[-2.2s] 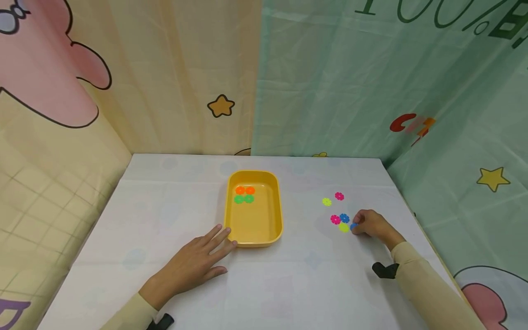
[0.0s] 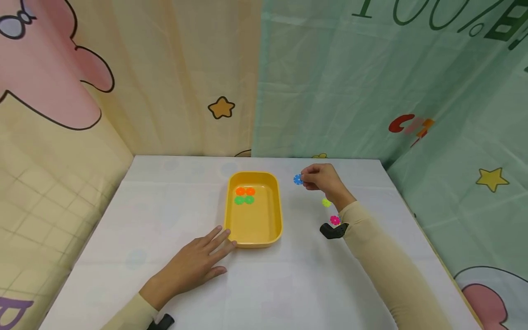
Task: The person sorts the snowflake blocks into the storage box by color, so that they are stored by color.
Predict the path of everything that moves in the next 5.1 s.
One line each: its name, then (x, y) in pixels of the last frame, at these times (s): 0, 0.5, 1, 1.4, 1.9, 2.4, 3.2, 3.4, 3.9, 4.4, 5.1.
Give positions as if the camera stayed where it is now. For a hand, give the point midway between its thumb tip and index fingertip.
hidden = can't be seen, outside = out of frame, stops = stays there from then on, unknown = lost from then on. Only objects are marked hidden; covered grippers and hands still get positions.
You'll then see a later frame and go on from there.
blue snowflake block: (298, 180) (265, 182) (248, 192) (241, 197) (240, 206) (239, 209) stops
right hand: (299, 176) (265, 179) (248, 190) (242, 195) (241, 204) (241, 208) (250, 190) (267, 181) (317, 185) (350, 209) (345, 219)

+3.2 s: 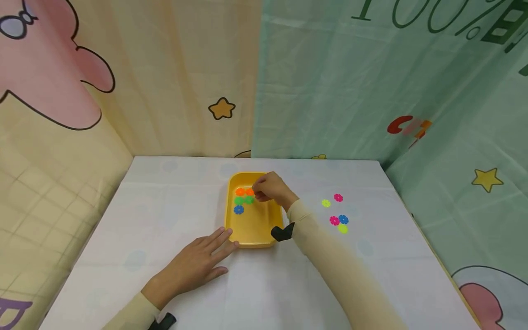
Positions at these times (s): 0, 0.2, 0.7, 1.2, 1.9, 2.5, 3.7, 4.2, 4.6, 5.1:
blue snowflake block: (343, 219) (343, 219) (343, 219) (343, 219) (343, 219) (342, 219) (339, 208) (326, 187) (314, 174) (294, 169)
right hand: (251, 190) (267, 181) (316, 185) (349, 209) (345, 218) (344, 221) (341, 206) (329, 184) (316, 171) (295, 166)

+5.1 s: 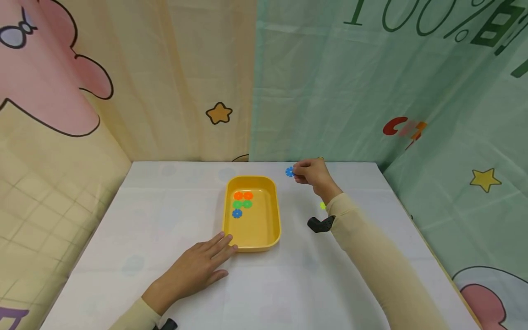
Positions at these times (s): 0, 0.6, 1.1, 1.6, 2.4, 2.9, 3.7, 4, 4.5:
blue snowflake block: (290, 171) (266, 175) (255, 185) (249, 198) (248, 212) stops
right hand: (292, 169) (267, 172) (256, 183) (249, 197) (250, 211) (248, 208) (263, 187) (283, 185) (313, 188)

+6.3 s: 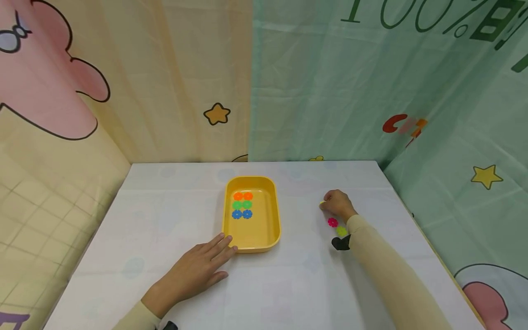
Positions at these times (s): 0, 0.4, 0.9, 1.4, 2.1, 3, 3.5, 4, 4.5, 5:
yellow snowflake block: (323, 204) (323, 204) (323, 204) (318, 194) (311, 178) (276, 184) (254, 198) (240, 217) (237, 223) (236, 224)
right hand: (323, 205) (324, 207) (323, 207) (319, 192) (313, 176) (277, 181) (255, 196) (241, 214) (239, 221) (239, 221)

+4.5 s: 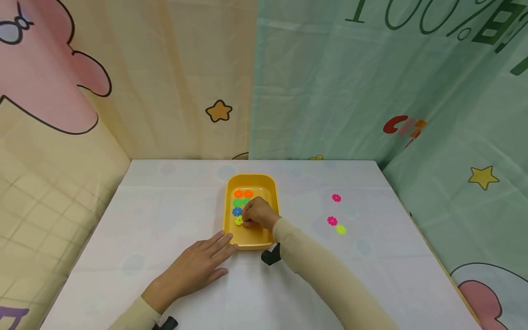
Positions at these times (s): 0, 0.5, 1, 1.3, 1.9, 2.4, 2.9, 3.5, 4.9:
right hand: (240, 219) (239, 219) (245, 205) (258, 195) (307, 190) (344, 203) (347, 219) (341, 225) (333, 227)

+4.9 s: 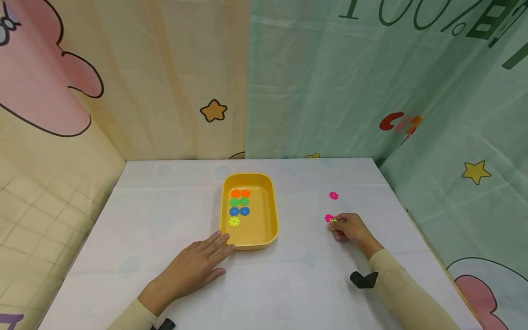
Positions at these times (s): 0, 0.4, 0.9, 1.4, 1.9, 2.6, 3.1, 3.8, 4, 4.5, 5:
yellow snowflake block: (332, 222) (327, 223) (318, 216) (306, 204) (288, 194) (262, 191) (247, 198) (244, 216) (244, 219) stops
right hand: (330, 225) (329, 222) (319, 215) (306, 202) (287, 191) (261, 188) (247, 194) (245, 214) (244, 217) (245, 215) (253, 195)

